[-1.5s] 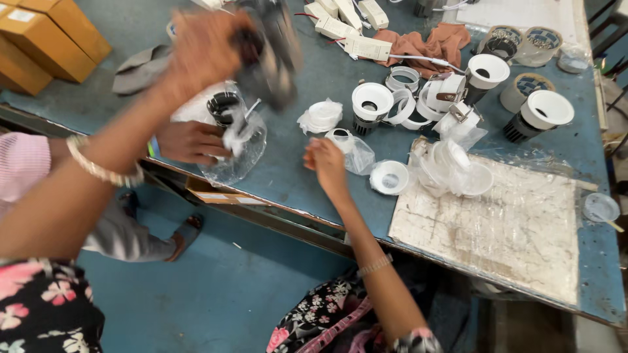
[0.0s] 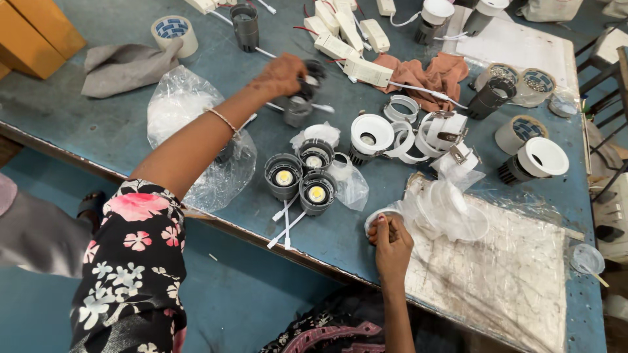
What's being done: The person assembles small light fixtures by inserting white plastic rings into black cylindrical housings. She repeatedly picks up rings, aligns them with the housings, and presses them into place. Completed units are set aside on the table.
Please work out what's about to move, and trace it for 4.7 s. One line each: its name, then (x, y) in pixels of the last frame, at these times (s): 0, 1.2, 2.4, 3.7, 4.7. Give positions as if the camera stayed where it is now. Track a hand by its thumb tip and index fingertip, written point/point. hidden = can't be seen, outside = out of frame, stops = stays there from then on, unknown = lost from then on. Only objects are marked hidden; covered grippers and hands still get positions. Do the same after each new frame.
black cylindrical housing: hidden (354, 31) (454, 250) stops
black cylindrical housing: (297, 110) (313, 117) stops
black cylindrical housing: (311, 76) (338, 104) stops
white plastic ring: hidden hidden hidden (450, 352) (444, 335)
small clear plastic bag: hidden hidden hidden outside (436, 343)
left hand: (309, 85)/(311, 77) (335, 69)/(353, 61) (345, 115)/(341, 108) (434, 350)/(415, 328) (426, 313)/(433, 308)
right hand: (382, 217)/(373, 224) (401, 228)/(391, 230) (465, 278)/(473, 268) (503, 350)/(487, 344) (459, 350)/(452, 322)

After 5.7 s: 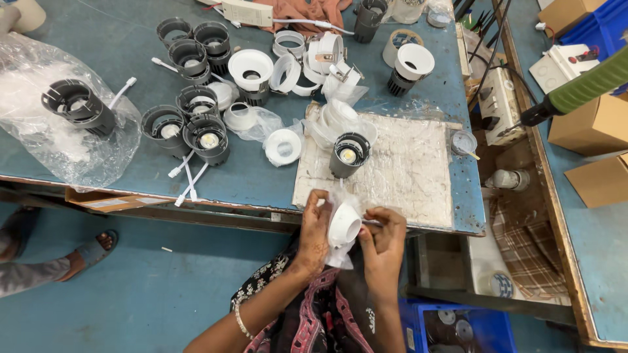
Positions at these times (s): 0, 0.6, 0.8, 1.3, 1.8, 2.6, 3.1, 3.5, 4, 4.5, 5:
black cylindrical housing: (348, 155) (348, 155) (348, 155) (349, 155) (358, 171) (357, 177) (356, 177) (355, 179) (356, 184) stops
white plastic ring: (344, 226) (364, 249) (383, 234) (402, 214) (412, 214) (403, 195) (386, 162) (377, 166) (370, 172) (366, 174) (364, 175)
small clear plastic bag: (341, 235) (323, 230) (331, 225) hidden hidden hidden hidden hidden hidden hidden hidden
left hand: (334, 196)/(334, 193) (311, 181)/(316, 199) (321, 181)/(322, 194) (360, 182)/(328, 142) (355, 196)/(349, 153) (357, 204)/(347, 163) (361, 206)/(347, 167) (360, 209)/(349, 163) (364, 213)/(353, 169) (364, 213)/(356, 174) (365, 214)/(357, 174)
right hand: (364, 227)/(373, 210) (390, 257)/(376, 222) (412, 248)/(392, 226) (429, 224)/(395, 210) (438, 225)/(407, 211) (422, 202)/(411, 188) (383, 178)/(389, 145) (376, 186)/(381, 150) (369, 190)/(376, 154) (364, 192)/(372, 156) (362, 198)/(371, 157)

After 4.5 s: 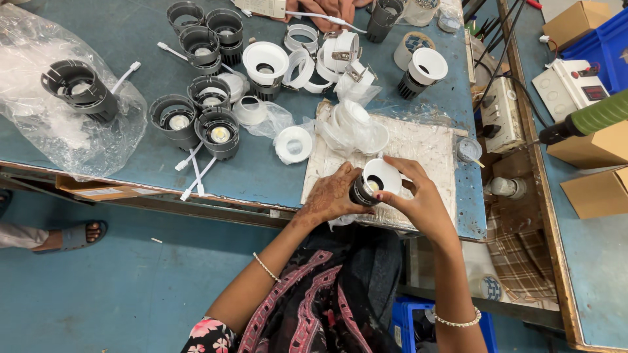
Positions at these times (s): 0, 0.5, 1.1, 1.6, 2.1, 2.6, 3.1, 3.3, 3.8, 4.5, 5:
white plastic ring: (250, 109) (250, 109) (250, 109) (250, 109) (250, 109) (250, 109) (281, 113) (293, 114) (323, 118) (339, 178) (347, 210)
small clear plastic bag: (269, 119) (269, 119) (269, 119) (269, 119) (269, 119) (269, 119) (285, 123) (292, 125) (309, 130) (327, 206) (282, 210)
left hand: (371, 215)/(364, 176) (372, 217)/(365, 176) (373, 216)/(367, 174) (372, 215)/(367, 169) (374, 212)/(358, 163) (293, 165)/(288, 158) (302, 171)/(296, 159) (302, 166)/(298, 156) (315, 169)/(281, 123) (329, 224)/(320, 209) (268, 187)/(266, 161)
right hand: (376, 196)/(384, 160) (374, 202)/(383, 161) (371, 205)/(380, 161) (416, 157)/(448, 104) (354, 166)/(353, 139) (303, 113)/(297, 103) (262, 114)/(256, 97) (263, 114)/(262, 97) (318, 120)/(325, 113) (347, 188)/(344, 183) (365, 204)/(360, 200)

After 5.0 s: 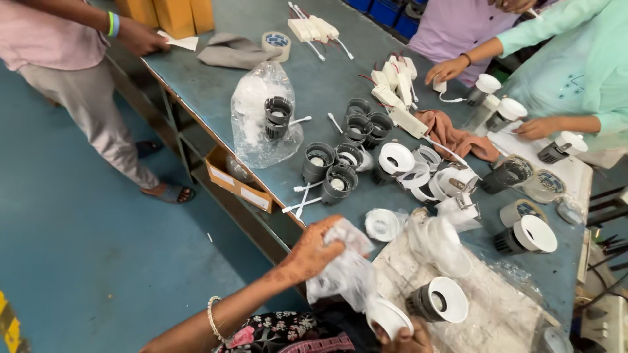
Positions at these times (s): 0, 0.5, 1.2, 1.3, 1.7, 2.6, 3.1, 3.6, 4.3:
black cylindrical housing: (428, 302) (428, 302) (491, 299) stops
black cylindrical housing: (356, 129) (356, 129) (351, 127) (350, 124) (370, 96) (425, 310) (421, 310) (420, 310) (426, 319)
white plastic ring: (447, 299) (447, 299) (512, 298) stops
white plastic ring: (389, 318) (406, 336) (482, 321) (487, 320) outside outside (474, 335) (471, 327) (487, 339)
small clear plastic bag: (343, 270) (303, 158) (318, 132) (316, 132) (331, 114) (373, 302) (364, 312) (364, 311) (366, 318)
left hand: (343, 244)/(353, 224) (340, 146)/(336, 124) (352, 138)/(351, 126) (352, 135)/(351, 124) (368, 109)/(366, 95) (407, 316)/(420, 300) (400, 332)/(416, 292) (398, 330)/(413, 293) (404, 334)/(418, 297)
right hand: (408, 325)/(405, 318) (409, 318)/(448, 316) (484, 305)/(496, 307) (487, 301)/(502, 302) (504, 348)/(525, 343) outside outside/(494, 338) outside/(490, 336) outside/(509, 350)

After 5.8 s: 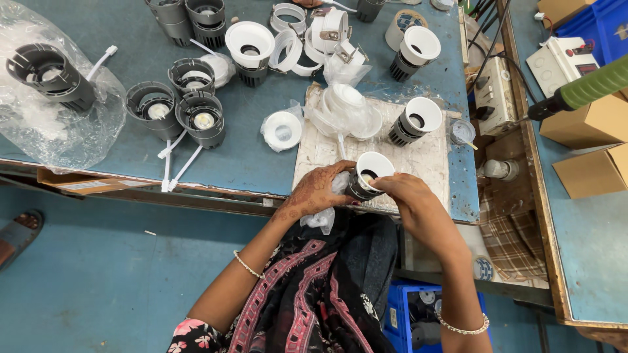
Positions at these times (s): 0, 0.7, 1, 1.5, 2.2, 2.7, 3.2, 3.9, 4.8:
black cylindrical housing: (364, 184) (365, 183) (365, 183) (364, 183) (366, 185) (365, 181) (369, 170) (372, 151) (372, 151)
black cylindrical housing: (173, 18) (173, 18) (173, 18) (173, 18) (173, 18) (173, 18) (173, 18) outside outside
white plastic ring: (375, 170) (377, 166) (376, 168) (374, 168) (375, 175) (373, 167) (383, 161) (385, 140) (385, 140)
white plastic ring: (282, 130) (282, 130) (282, 130) (282, 130) (282, 130) (282, 130) (282, 130) (282, 130) (290, 113)
small clear plastic bag: (321, 215) (320, 214) (320, 215) (320, 216) (329, 200) (334, 199) (284, 163) (162, 44) outside
small clear plastic bag: (283, 128) (283, 128) (283, 128) (283, 128) (283, 128) (283, 128) (283, 128) (283, 128) (291, 109)
left hand: (355, 204)/(356, 166) (353, 204)/(356, 166) (355, 204)/(357, 166) (355, 206)/(358, 168) (366, 165)/(376, 162) (364, 160)/(371, 161) (307, 114)/(303, 99) (207, 29)/outside outside
right hand: (390, 195)/(377, 182) (400, 192)/(380, 178) (403, 200)/(380, 182) (404, 202)/(377, 186) (405, 206)/(377, 191) (398, 197)/(375, 185) (363, 179)/(378, 170) (279, 152)/(287, 130) (291, 133)/(288, 120)

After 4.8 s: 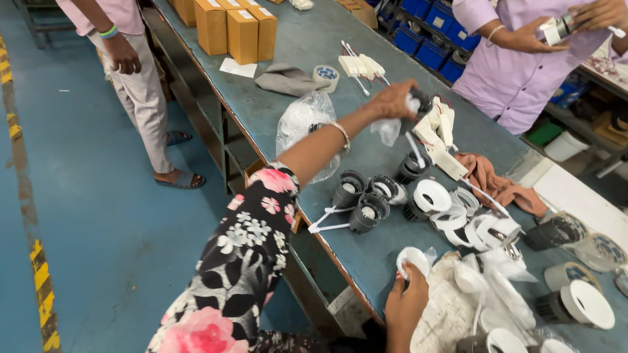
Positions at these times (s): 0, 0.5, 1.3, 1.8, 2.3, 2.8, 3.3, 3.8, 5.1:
black cylindrical housing: (416, 104) (443, 257) (434, 302) (431, 307) stops
white plastic ring: (413, 263) (418, 304) outside outside outside outside outside outside (355, 333)
small clear plastic bag: (388, 127) (401, 279) (386, 328) outside outside outside outside outside (298, 330)
small clear plastic bag: (416, 261) (417, 301) outside outside outside outside outside outside outside
left hand: (425, 122)/(425, 85) (452, 272)/(443, 227) (426, 323)/(429, 272) outside outside outside outside outside (366, 339)/(370, 331)
right hand: (401, 277)/(406, 266) (452, 290)/(455, 280) outside outside outside outside outside outside outside

